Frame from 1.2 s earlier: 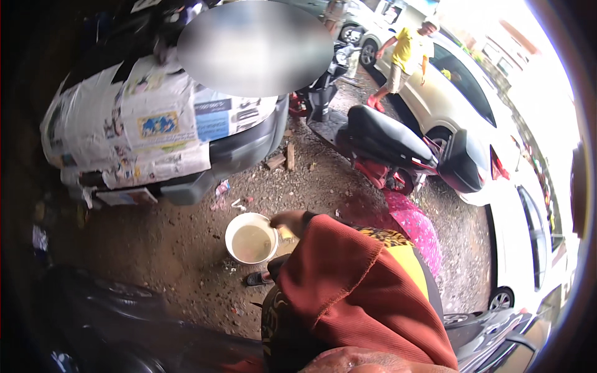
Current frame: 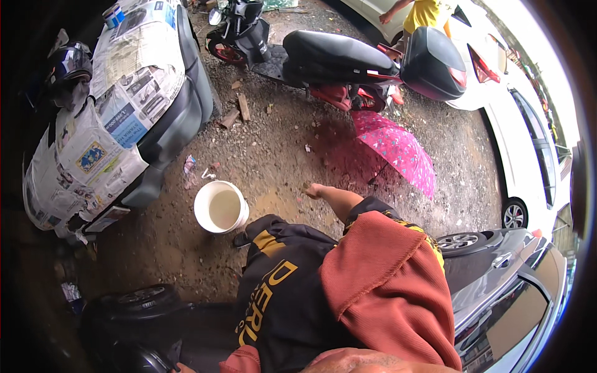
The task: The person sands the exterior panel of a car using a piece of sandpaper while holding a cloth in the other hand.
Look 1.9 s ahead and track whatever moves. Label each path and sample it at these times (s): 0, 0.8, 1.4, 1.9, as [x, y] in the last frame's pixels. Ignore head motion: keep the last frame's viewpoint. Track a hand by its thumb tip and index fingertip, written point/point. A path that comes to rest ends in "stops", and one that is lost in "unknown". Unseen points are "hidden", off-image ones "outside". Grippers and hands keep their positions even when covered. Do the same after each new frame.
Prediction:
small tan cloth: [307, 188] [339, 195] [359, 190] [366, 200]
dark gray sandpaper piece: [174, 352] hidden hidden [194, 354]
left hand: [180, 364]/[180, 369] [186, 298]/[179, 300] [191, 297]/[182, 295] [201, 368]/[192, 366]
right hand: [305, 194]/[308, 194] [333, 197]/[338, 200] [352, 191]/[355, 194] [362, 193]/[361, 195]

